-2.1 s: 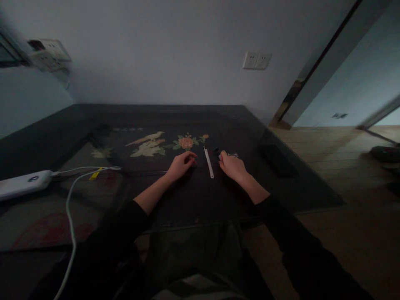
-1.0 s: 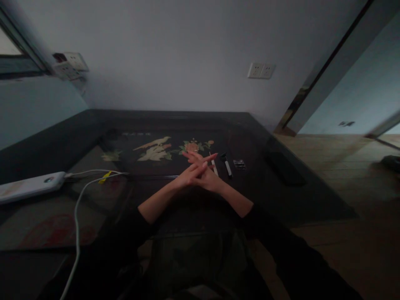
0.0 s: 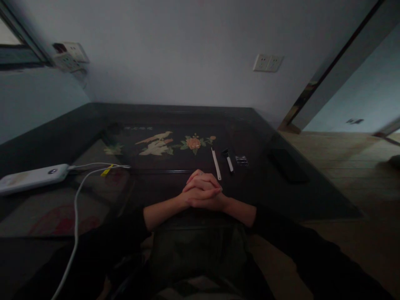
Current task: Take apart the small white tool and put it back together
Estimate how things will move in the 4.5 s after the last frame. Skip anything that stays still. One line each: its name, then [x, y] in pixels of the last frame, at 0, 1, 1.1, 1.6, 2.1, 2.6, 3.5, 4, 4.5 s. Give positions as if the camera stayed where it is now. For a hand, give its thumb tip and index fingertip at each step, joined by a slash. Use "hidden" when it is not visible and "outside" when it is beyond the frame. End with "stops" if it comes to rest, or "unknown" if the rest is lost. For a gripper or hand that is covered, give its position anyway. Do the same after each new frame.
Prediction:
left hand: [224, 179]/[224, 178] [205, 179]/[207, 177] [205, 179]/[207, 177] [206, 178]/[208, 176] [198, 179]/[197, 174] [202, 179]/[197, 172] stops

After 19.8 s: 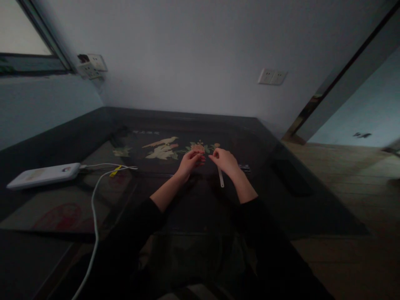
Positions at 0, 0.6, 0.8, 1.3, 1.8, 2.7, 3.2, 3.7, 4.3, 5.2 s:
slim white blade tool: [220, 173] [218, 171] [214, 171] [207, 165] [188, 161] [179, 166] stops
black and white shaving razor: [232, 169] [232, 169] [232, 169] [232, 169] [232, 169] [223, 167] [196, 168] [194, 167] stops
left hand: [201, 154]/[202, 153] [203, 163]/[207, 162] [203, 163]/[207, 161] [203, 158]/[206, 157] [190, 156]/[191, 155] [180, 159]/[181, 159] stops
right hand: [211, 156]/[213, 158] [216, 167]/[216, 162] [212, 166]/[212, 162] [204, 160]/[205, 163] [226, 156]/[228, 158] [222, 167]/[220, 164] [196, 170]/[193, 170] [193, 168]/[191, 167] [191, 168]/[190, 165] [243, 175]/[242, 165]

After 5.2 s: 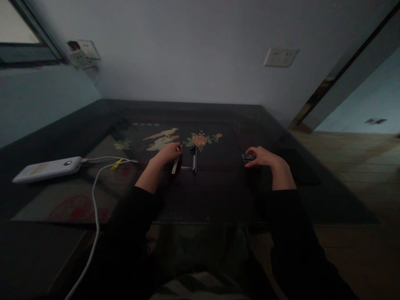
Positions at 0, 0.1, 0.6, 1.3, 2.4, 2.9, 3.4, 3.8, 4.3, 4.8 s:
small clear plastic razor cover: [248, 157] [248, 157] [217, 158] [214, 157] stops
left hand: [180, 153]/[181, 153] [180, 153]/[181, 153] [195, 154]/[192, 155] [197, 156]/[196, 154] [196, 156]/[195, 154] [196, 155]/[195, 154] [196, 154]/[195, 153] [197, 150]/[193, 148] [169, 144]/[166, 146] [172, 144]/[168, 147]
right hand: [247, 165]/[246, 155] [246, 165]/[244, 156] [214, 165]/[214, 155] [211, 163]/[211, 154] [209, 163]/[209, 154] [208, 163]/[209, 154] [208, 163]/[209, 154] [210, 158]/[212, 150] [246, 146]/[254, 151] [244, 147]/[252, 151]

